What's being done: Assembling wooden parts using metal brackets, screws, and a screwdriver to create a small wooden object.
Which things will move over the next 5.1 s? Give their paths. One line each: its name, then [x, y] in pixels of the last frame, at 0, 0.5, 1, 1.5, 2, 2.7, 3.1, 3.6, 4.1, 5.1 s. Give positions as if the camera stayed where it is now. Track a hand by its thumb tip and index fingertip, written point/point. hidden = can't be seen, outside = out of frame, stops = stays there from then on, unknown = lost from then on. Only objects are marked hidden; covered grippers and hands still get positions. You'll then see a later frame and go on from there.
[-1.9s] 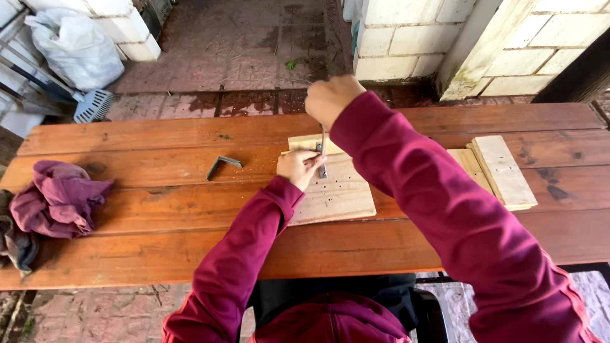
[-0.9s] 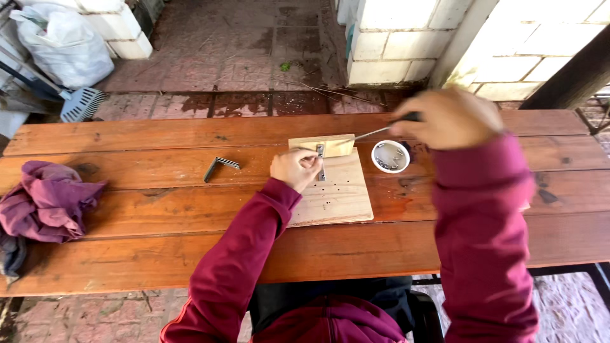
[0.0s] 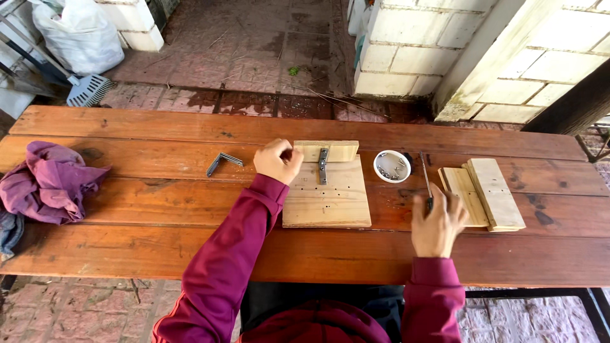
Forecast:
left hand: [298, 151]/[291, 158] [298, 151]/[302, 144] [294, 140]/[299, 142] [296, 141]/[300, 145] [294, 141]/[297, 144] [292, 161]/[294, 149] [295, 159]/[297, 150] [293, 164]/[294, 148] [298, 160]/[298, 152] [274, 169]/[277, 150]
right hand: [418, 197]/[432, 184] [349, 149]/[348, 128] [355, 145]/[357, 129] [354, 137]/[343, 131] [356, 136]/[344, 132] [348, 164]/[354, 135] [347, 165]/[353, 138] [352, 166]/[360, 139] [352, 164]/[357, 149] [353, 176]/[364, 156]

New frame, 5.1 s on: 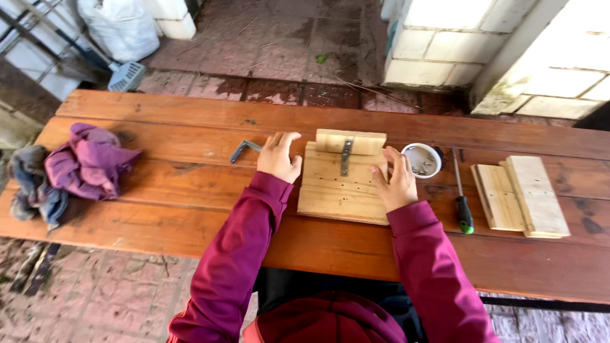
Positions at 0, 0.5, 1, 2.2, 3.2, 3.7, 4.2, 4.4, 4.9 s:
metal L-bracket: [245, 146] [243, 147] [242, 145] [349, 173] [344, 164] [342, 166] [342, 171] [344, 164] [346, 166]
left hand: [294, 158]/[298, 138] [239, 155]/[233, 151] [232, 146]/[231, 152] [344, 177]/[343, 174] [328, 173]/[335, 165] [329, 175]/[335, 169] [331, 180]/[333, 175] [331, 172]/[334, 167] [332, 176]/[332, 168]
right hand: [374, 169]/[387, 148] [384, 157]/[387, 154] [378, 156]/[382, 156] [358, 170]/[364, 179] [355, 176]/[354, 167] [355, 179]/[354, 172] [355, 179]/[355, 177] [357, 174]/[358, 170] [405, 183]/[406, 179]

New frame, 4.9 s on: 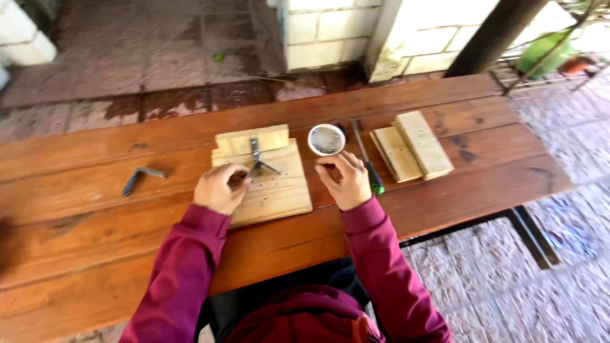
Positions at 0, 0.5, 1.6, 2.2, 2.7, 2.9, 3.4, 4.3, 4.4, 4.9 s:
metal L-bracket: [260, 166] [260, 166] [222, 152] [252, 162] [258, 178] [262, 180] [266, 180] stops
small drilled wooden plank: [423, 143] [423, 141] [270, 182] [263, 194] stops
left hand: [250, 179]/[248, 171] [250, 179]/[249, 171] [204, 158]/[200, 156] [232, 162]/[230, 160] [252, 162]/[246, 159] [261, 168]/[261, 159] [269, 170]/[268, 159] [265, 173]/[261, 167] stops
right hand: [317, 167]/[317, 163] [420, 164]/[453, 143] [296, 199]/[289, 170] [277, 169]/[272, 157] [265, 197]/[265, 192] [266, 204]/[266, 197] [267, 200]/[268, 197] [320, 130]/[314, 126] [338, 124]/[335, 120] [332, 142]/[332, 137]

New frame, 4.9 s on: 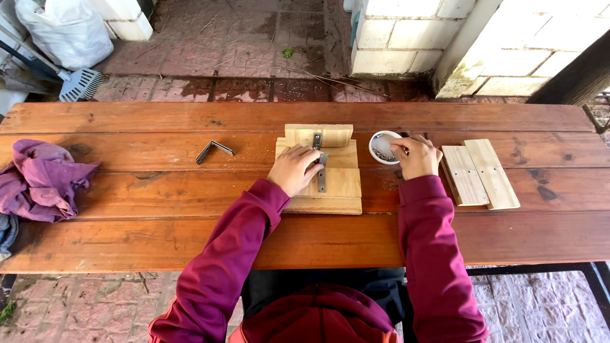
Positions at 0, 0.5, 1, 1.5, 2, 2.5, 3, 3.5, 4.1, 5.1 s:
small metal screw: hidden hidden hidden [372, 129] [320, 169] stops
right hand: [392, 149]/[392, 144] [373, 147]/[373, 144] [376, 145]/[379, 142] [377, 130]/[377, 119] [323, 169]/[321, 166] [322, 170]/[321, 168] [323, 172]/[319, 168] [320, 172]/[321, 167] [323, 175]/[320, 171] [322, 172]/[323, 166]

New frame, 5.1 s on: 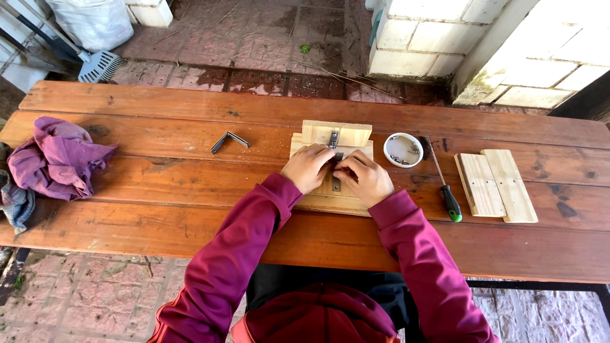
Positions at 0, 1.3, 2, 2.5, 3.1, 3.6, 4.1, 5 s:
screwdriver with black and green handle: [443, 183] [443, 183] [475, 172] [361, 142] [350, 133] [346, 129] [354, 135] [342, 130]
left hand: [329, 164]/[335, 157] [331, 164]/[333, 158] [317, 161]/[335, 139] [335, 160]/[340, 151] [342, 161]/[343, 158] [342, 161]/[344, 155] [344, 165]/[344, 161] [343, 166]/[345, 161]
right hand: [337, 171]/[338, 165] [355, 168]/[355, 163] [497, 182]/[513, 176] [375, 134]/[379, 106] [372, 118]/[359, 91] [368, 104]/[344, 83] [342, 106]/[395, 116] [319, 87]/[361, 97]

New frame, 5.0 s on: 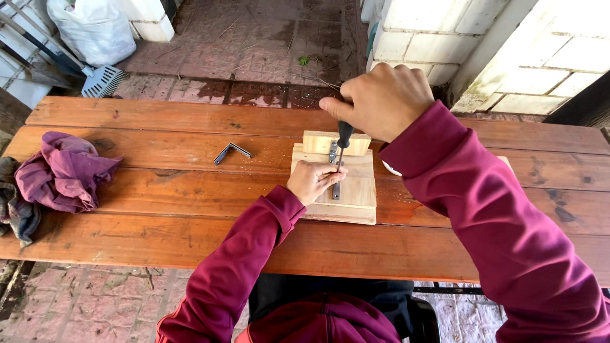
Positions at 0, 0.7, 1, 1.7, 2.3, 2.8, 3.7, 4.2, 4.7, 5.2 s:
screwdriver with black and green handle: [343, 143] [342, 150] [348, 143] [345, 139] [348, 147] [347, 145] [340, 141] [334, 140] [340, 149] [336, 156]
right hand: [320, 102]/[360, 111] [325, 123]/[369, 136] [342, 127]/[352, 123] [339, 133]/[353, 117] [330, 134]/[360, 125] [330, 106]/[372, 119] [320, 120]/[352, 117] [311, 109]/[342, 108] [338, 147]/[345, 131] [336, 131]/[339, 136]

